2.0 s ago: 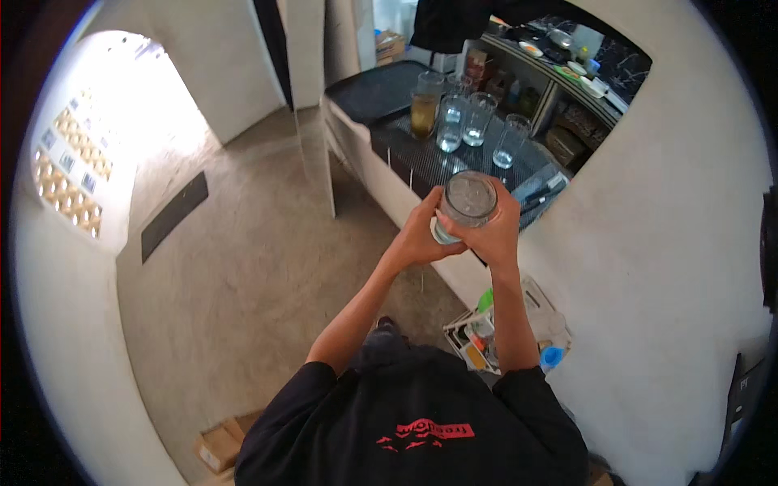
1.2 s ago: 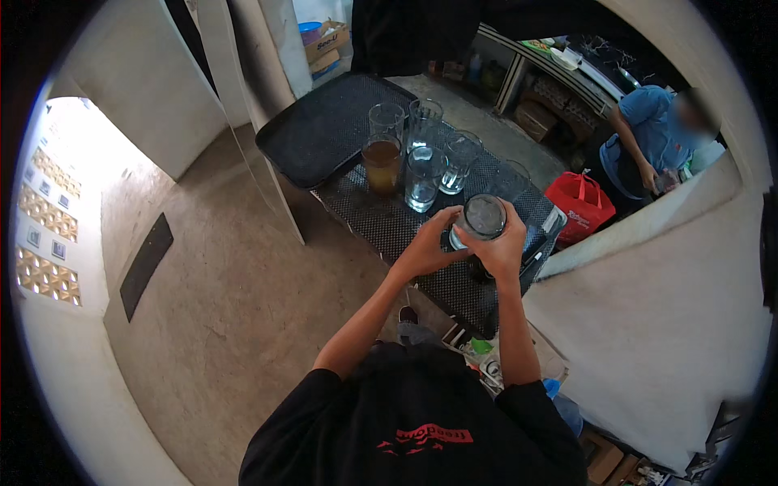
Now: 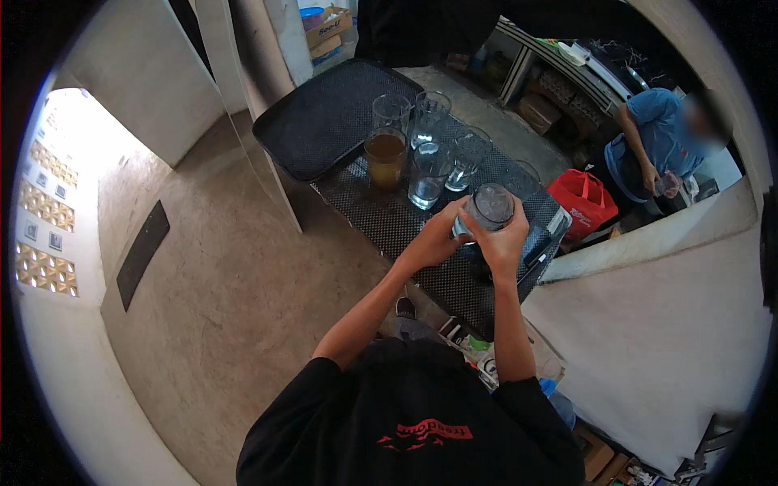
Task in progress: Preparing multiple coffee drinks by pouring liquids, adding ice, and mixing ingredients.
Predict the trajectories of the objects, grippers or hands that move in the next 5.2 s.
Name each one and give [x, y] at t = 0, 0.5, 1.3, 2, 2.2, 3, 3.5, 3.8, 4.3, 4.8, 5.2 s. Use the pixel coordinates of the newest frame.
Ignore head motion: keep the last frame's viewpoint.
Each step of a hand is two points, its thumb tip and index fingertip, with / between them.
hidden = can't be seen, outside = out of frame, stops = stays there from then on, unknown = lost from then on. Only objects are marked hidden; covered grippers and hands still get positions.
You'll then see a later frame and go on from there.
left hand: [469, 239]/[472, 197] [460, 244]/[459, 207] [429, 232]/[427, 232] [448, 241]/[443, 234] [451, 243]/[447, 235] [470, 300]/[470, 301] outside/[544, 470] outside unknown
right hand: [465, 211]/[492, 193] [463, 212]/[498, 190] [463, 210]/[504, 188] [463, 211]/[503, 190] [462, 213]/[503, 190] [487, 303]/[521, 292] outside/[548, 470] outside outside outside outside

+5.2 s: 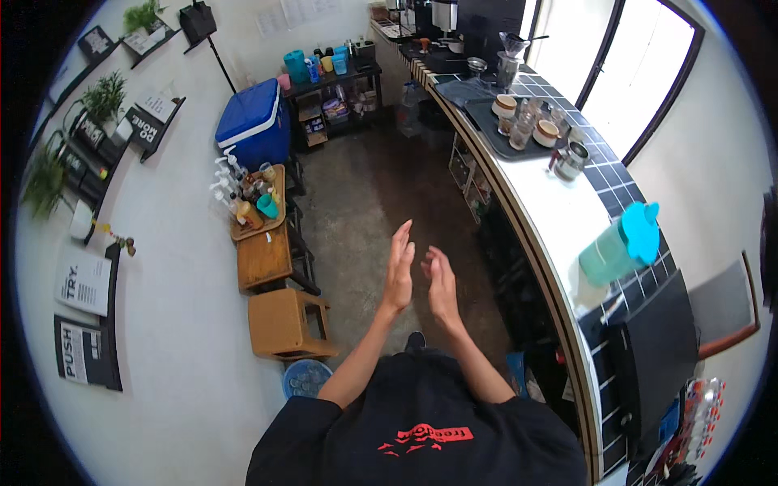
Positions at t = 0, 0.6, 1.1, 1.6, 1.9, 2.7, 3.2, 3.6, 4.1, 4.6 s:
clear coffee dripper with black insert: [512, 49] [512, 49] [512, 49] [512, 49] [512, 49] [514, 47] [519, 35] [519, 39] [514, 49] [514, 49]
left hand: [409, 247]/[408, 222] [472, 143]/[478, 147] [489, 98]/[484, 106] [496, 69]/[492, 52] [509, 69]/[502, 40] [515, 60]/[516, 36] [520, 47]/[521, 24] [520, 52]/[521, 29] [515, 61]/[517, 40] [514, 65]/[513, 40]
right hand: [431, 262]/[431, 250] [496, 140]/[498, 132] [546, 148]/[545, 148] [538, 86]/[541, 87] [527, 68]/[538, 70] [514, 54]/[538, 51] [519, 41]/[539, 37] [520, 45]/[540, 43] [540, 43]/[535, 50] [529, 38]/[527, 43]

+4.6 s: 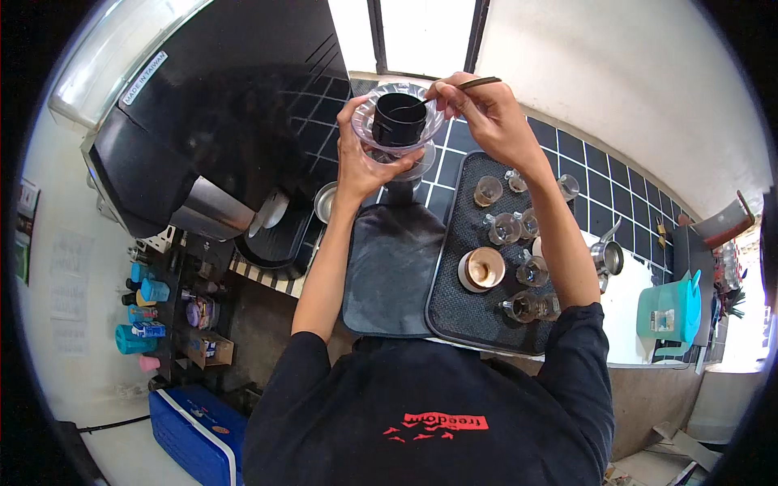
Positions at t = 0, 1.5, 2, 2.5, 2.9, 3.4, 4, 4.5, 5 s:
clear coffee dripper with black insert: [397, 124] [393, 127] [401, 125] [398, 125] [396, 115] [401, 105] [389, 82] [397, 72] [395, 61]
long bar spoon: [447, 92] [461, 92] [474, 89] [465, 90] [457, 73] [456, 67] hidden hidden hidden
white ceramic cup with brown band: [481, 270] [481, 270] [481, 270] [481, 270] [481, 265] [478, 267] [425, 229] [420, 180] [402, 143]
left hand: [420, 155]/[369, 96] [416, 155]/[369, 93] [421, 151]/[353, 85] [418, 150]/[358, 88] [418, 139]/[362, 75] [423, 131]/[367, 58] [415, 113]/[356, 38] [427, 100]/[361, 14] [437, 81]/outside
right hand: [443, 89]/[431, 96] [586, 186]/[577, 168] [575, 268]/[586, 247] [470, 291]/[498, 246] [464, 274]/[505, 243] [463, 277]/[494, 254] [405, 237]/[441, 204] [396, 188]/[436, 158] [379, 151]/[423, 121]

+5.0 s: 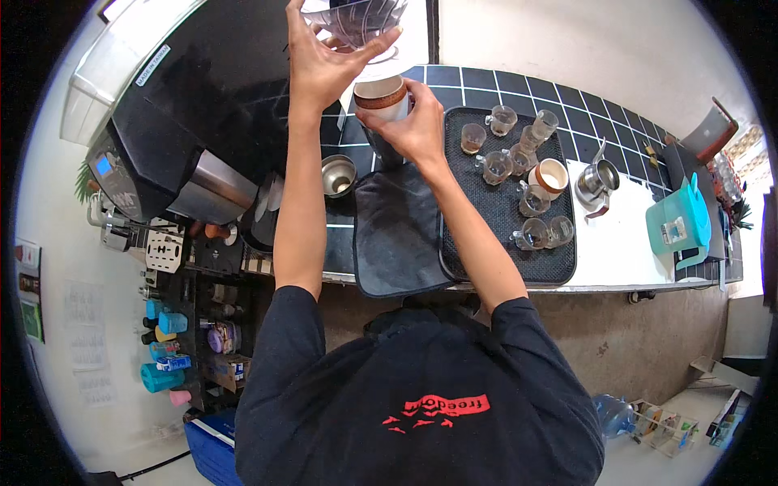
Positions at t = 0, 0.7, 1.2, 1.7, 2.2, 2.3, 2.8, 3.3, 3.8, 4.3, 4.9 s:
clear coffee dripper with black insert: [360, 22] [378, 113] [384, 198] [382, 209] stops
long bar spoon: hidden [443, 62] [430, 177] [424, 194] [430, 196] [431, 197] [429, 198] [429, 198] [429, 198] hidden hidden
white ceramic cup with brown band: [382, 100] [401, 169] [404, 232] [403, 241] [398, 232] stops
tall steel shaker cup: [384, 148] [384, 148] [384, 148] [384, 148] [384, 148] [384, 148] [373, 131] [453, 98] [663, 194] [623, 227] [609, 220]
left hand: [399, 35]/outside [409, 146]/[341, 75] [410, 225]/[360, 165] [406, 237]/[357, 180] [410, 239]/[351, 176] [410, 240]/[351, 178] [389, 284]/[333, 212] [434, 325]/[453, 289] [518, 277]/[511, 221] [529, 253]/[519, 222] [528, 251]/[516, 220]
right hand: [363, 115]/[396, 83] [370, 180]/[397, 142] [384, 236]/[402, 206] [390, 245]/[412, 212] [449, 160]/[457, 138] [428, 145]/[443, 119] [375, 146]/[398, 108] [453, 101]/[491, 58] [626, 207]/[659, 174] [590, 254]/[611, 214] [585, 253]/[594, 202]

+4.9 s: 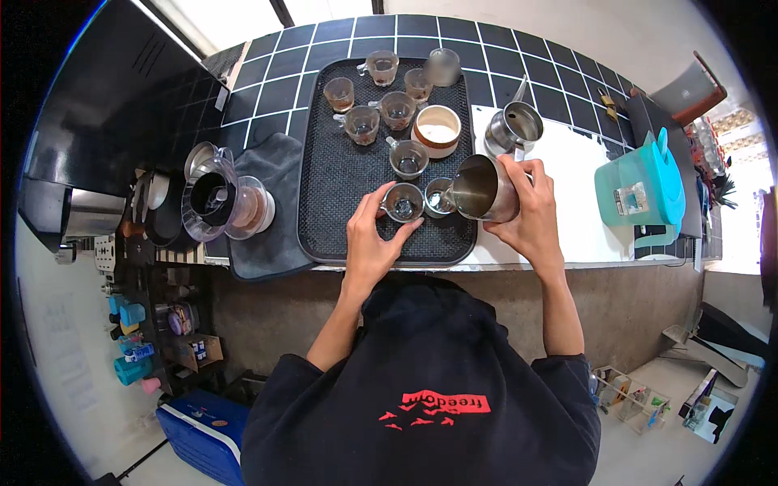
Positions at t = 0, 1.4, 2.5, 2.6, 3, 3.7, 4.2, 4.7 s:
tall steel shaker cup: [486, 188] [494, 184] [450, 189] [451, 188] [449, 184] [460, 157] [447, 155] [447, 156]
right hand: [496, 223]/[503, 158] [498, 217]/[510, 151] [475, 213]/[463, 146] [476, 213]/[464, 145] [473, 212]/[464, 142] [468, 190]/[482, 122] [463, 190]/[469, 123] [463, 191]/[469, 126]

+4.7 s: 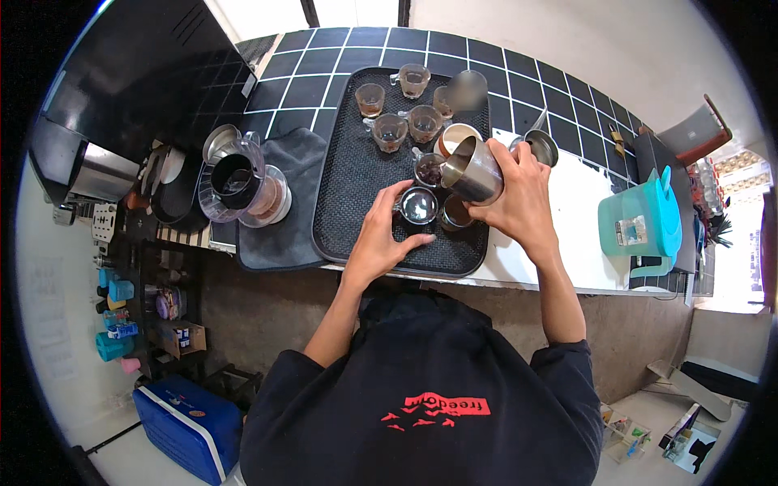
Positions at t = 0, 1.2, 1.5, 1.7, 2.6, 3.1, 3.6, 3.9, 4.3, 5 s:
tall steel shaker cup: [472, 171] [511, 169] [503, 165] [502, 164] [502, 158] [505, 157] [508, 154] [509, 151] [512, 148] [504, 151]
left hand: [429, 237]/[409, 183] [422, 202]/[414, 166] [424, 207]/[415, 166] [421, 205]/[413, 163] [426, 199]/[423, 156] [425, 199]/[424, 155] [425, 199]/[423, 156] [415, 193]/[415, 151] [410, 196]/[414, 157] [409, 202]/[415, 171]
right hand: [477, 208]/[490, 146] [495, 200]/[539, 156] [491, 196]/[530, 152] [491, 195]/[529, 150] [493, 191]/[530, 142] [498, 191]/[530, 140] [503, 190]/[531, 137] [503, 189]/[533, 133] [506, 187]/[536, 129] [500, 188]/[527, 133]

